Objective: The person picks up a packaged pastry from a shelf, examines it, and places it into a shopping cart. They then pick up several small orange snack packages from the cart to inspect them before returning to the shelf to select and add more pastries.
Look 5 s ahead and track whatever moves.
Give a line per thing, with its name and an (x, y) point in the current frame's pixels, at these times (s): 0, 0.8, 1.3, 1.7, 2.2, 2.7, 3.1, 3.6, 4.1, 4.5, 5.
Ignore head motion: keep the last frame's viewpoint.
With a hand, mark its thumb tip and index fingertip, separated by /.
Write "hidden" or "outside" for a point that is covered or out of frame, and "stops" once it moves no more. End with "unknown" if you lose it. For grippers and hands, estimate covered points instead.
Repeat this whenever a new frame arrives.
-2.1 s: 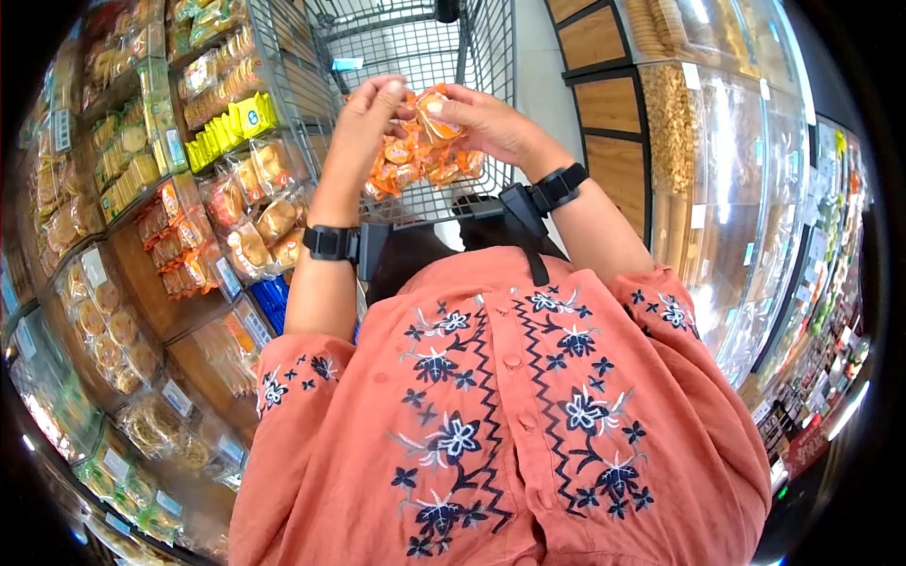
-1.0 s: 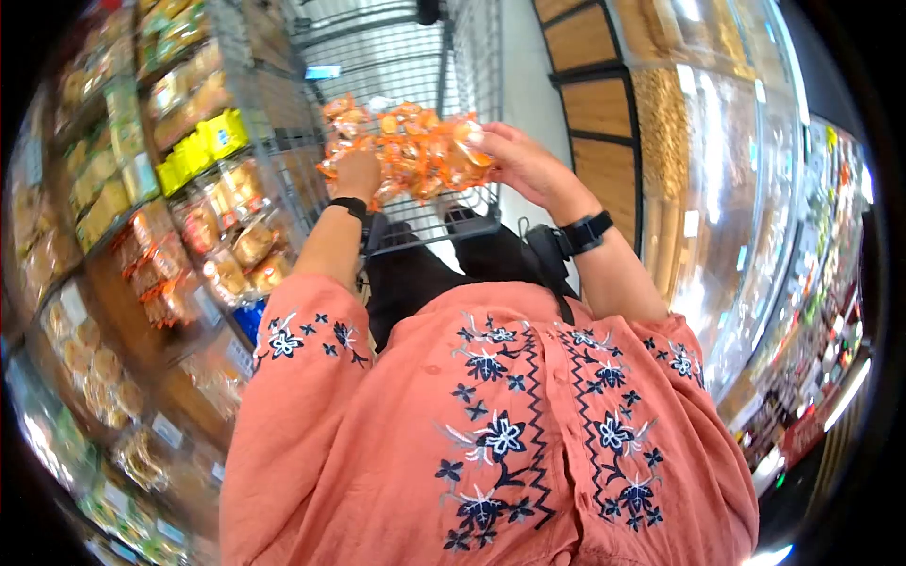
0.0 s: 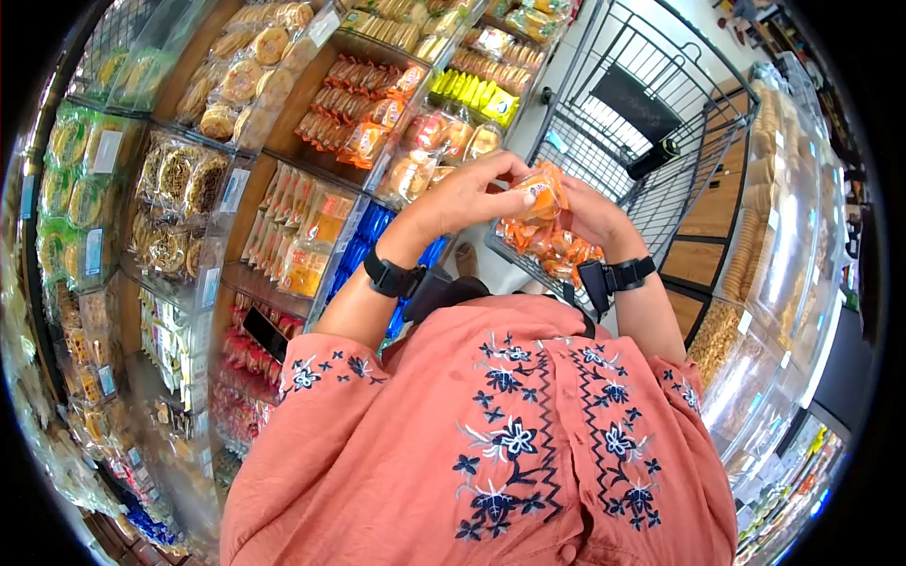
stack of orange snack packets: (539, 195) (504, 150) (527, 140) (561, 143) (482, 112) (353, 62) (350, 57) (353, 62) (350, 62) hidden hidden
left hand: (529, 200)/(526, 188) (496, 147)/(492, 146) (528, 146)/(512, 112) (566, 169)/(541, 110) (488, 129)/(456, 77) (364, 70)/(329, 48) (361, 68)/(336, 45) (364, 67)/(339, 45) (352, 72)/(347, 56) (531, 141)/(525, 126) (546, 236)/(542, 231)
right hand: (544, 178)/(522, 178) (527, 135)/(513, 135) (551, 108)/(515, 113) (599, 115)/(542, 108) (529, 90)/(477, 97) (542, 108)/(504, 120) (538, 117)/(505, 126) (535, 117)/(500, 128) (595, 142)/(559, 142) (651, 219)/(629, 212) (647, 247)/(625, 246)

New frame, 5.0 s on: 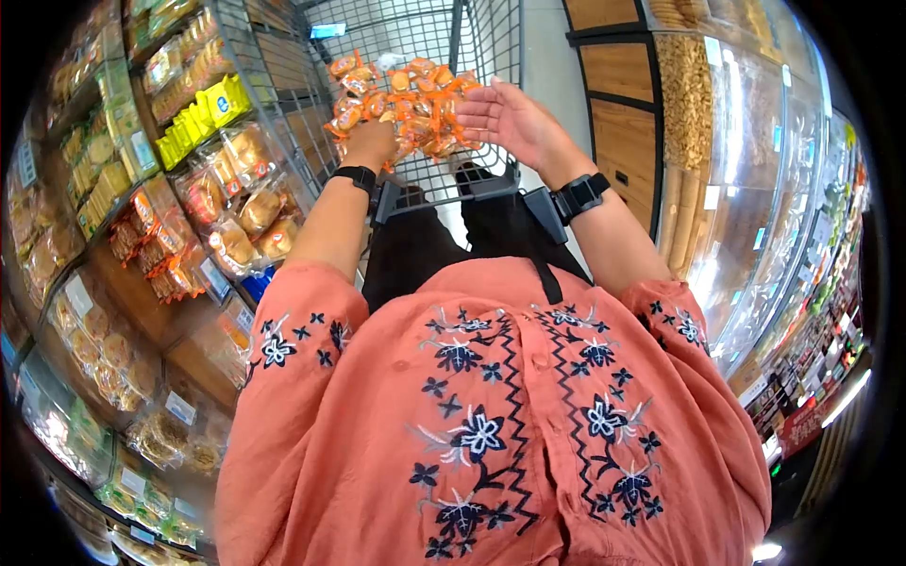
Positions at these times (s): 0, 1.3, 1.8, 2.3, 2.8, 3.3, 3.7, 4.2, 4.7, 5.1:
stack of orange snack packets: hidden (459, 106) (468, 106) (448, 99) (386, 124) (367, 132) (391, 116) (401, 100) (451, 105) (466, 107)
left hand: (391, 144)/(386, 139) (403, 108)/(399, 99) (415, 126)/(423, 114) (389, 112)/(387, 110) (332, 142)/(333, 123) (363, 146)/(340, 109) (327, 120)/(332, 118) (396, 111)/(389, 114) (351, 113)/(343, 105) (358, 125)/(343, 114)
right hand: (495, 78)/(466, 98) (467, 84)/(452, 89) (485, 84)/(464, 91) (463, 77)/(441, 82) (398, 98)/(381, 103) (371, 123)/(366, 117) (403, 87)/(383, 98) (410, 75)/(393, 88) (458, 75)/(437, 83) (475, 81)/(454, 85)

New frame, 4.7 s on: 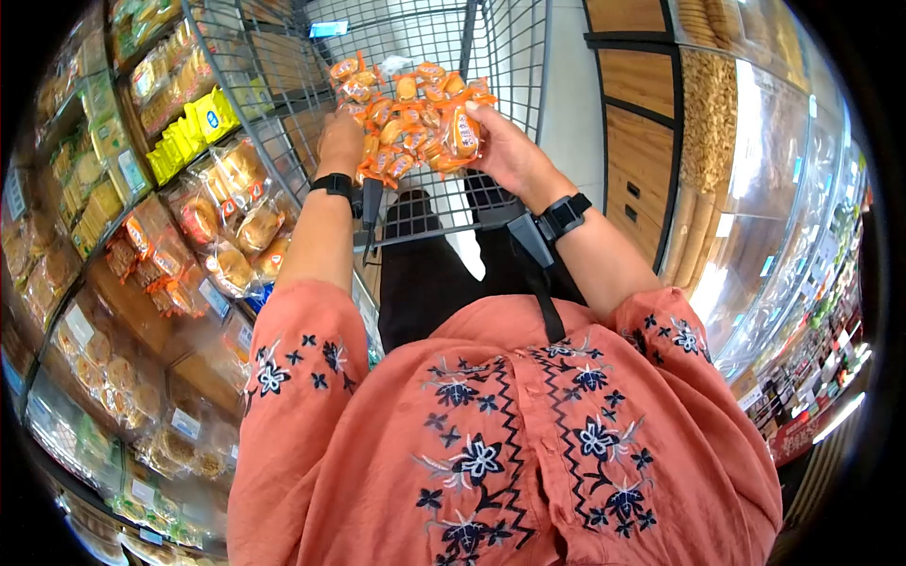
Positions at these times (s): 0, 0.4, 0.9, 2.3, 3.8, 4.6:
stack of orange snack packets: (462, 133) (479, 138) (409, 147) (172, 300) (124, 251) hidden
left hand: (352, 124)/(344, 115) (360, 136)/(344, 124) (388, 165)/(380, 145) (190, 337)/(139, 291) (137, 237)/(116, 240) (200, 218)/(194, 194)
right hand: (471, 101)/(447, 105) (491, 110)/(466, 110) (434, 113)/(410, 116) (140, 265)/(146, 274) (174, 218)/(190, 212) (491, 80)/(443, 89)

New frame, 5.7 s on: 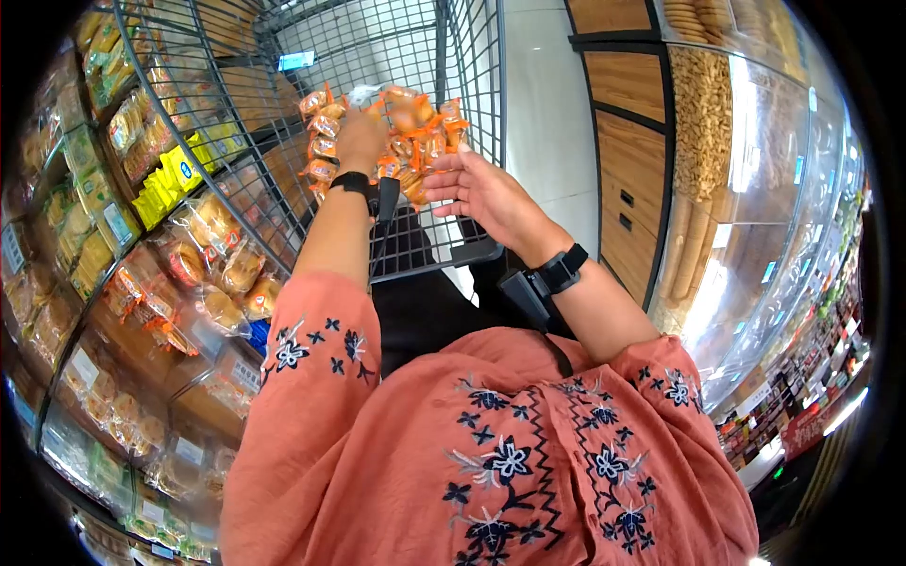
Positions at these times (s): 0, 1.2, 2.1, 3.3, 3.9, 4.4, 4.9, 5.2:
stack of orange snack packets: hidden (440, 182) (406, 159) (400, 147) (405, 141) (432, 159) (427, 176) (406, 187)
left hand: (381, 119)/(361, 115) (407, 75)/(412, 55) (326, 136)/(353, 123) (354, 173)/(344, 151) (377, 148)/(371, 151) (339, 123)/(320, 106) (340, 133)/(315, 125) (308, 168)/(306, 160)
right hand: (463, 150)/(434, 168) (447, 163)/(427, 161) (428, 134)/(397, 130) (420, 130)/(392, 126) (417, 104)/(389, 118) (446, 120)/(417, 128) (445, 138)/(414, 141) (432, 142)/(384, 156)

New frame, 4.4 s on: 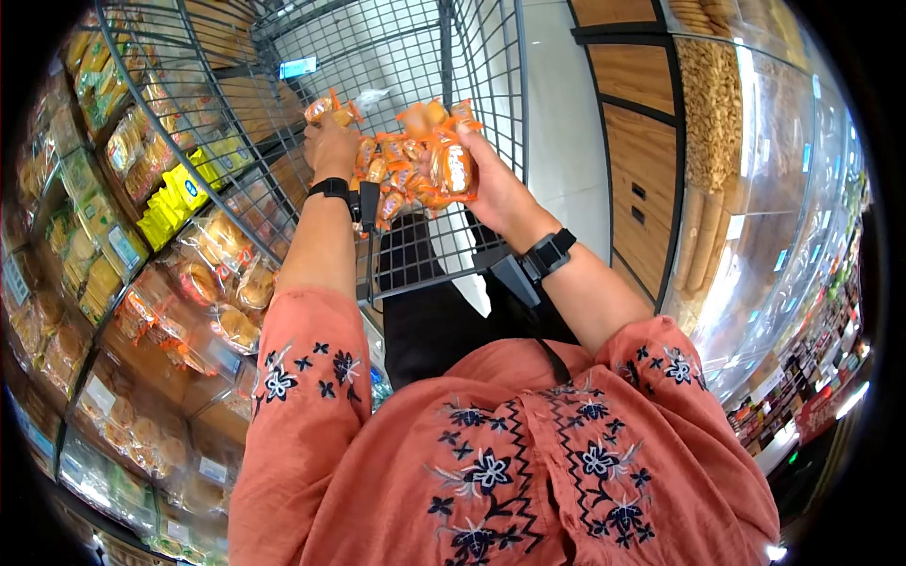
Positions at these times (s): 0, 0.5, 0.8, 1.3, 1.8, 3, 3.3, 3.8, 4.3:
stack of orange snack packets: (452, 167) (449, 185) (431, 200) (267, 377) (209, 402) (190, 401) (190, 364) (192, 362) (194, 357)
single orange snack packet: hidden hidden hidden hidden hidden hidden (138, 422) (127, 348) (129, 342)
left hand: (348, 131)/(327, 114) (350, 141)/(323, 134) (325, 183)/(320, 174) (252, 449)/(224, 390) (200, 435)/(188, 389) (198, 436)/(175, 418) (141, 409)/(140, 391) (134, 331)/(134, 334) (139, 325)/(141, 327)
right hand: (466, 126)/(434, 134) (467, 145)/(432, 148) (458, 152)/(406, 167) (239, 296)/(234, 311) (163, 376)/(177, 385) (163, 364)/(171, 371) (159, 352)/(168, 354) (161, 351)/(171, 350) (166, 344)/(171, 345)

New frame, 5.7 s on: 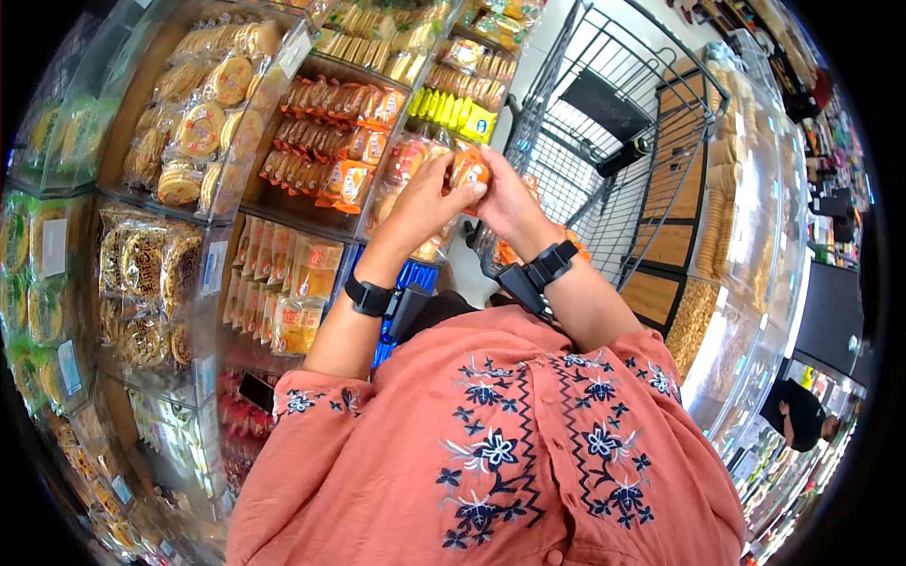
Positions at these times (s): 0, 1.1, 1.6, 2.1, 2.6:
left hand: (476, 183)/(456, 158) (398, 131)/(378, 106) (475, 185)/(454, 155) (472, 196)/(450, 169) (459, 183)/(436, 158)

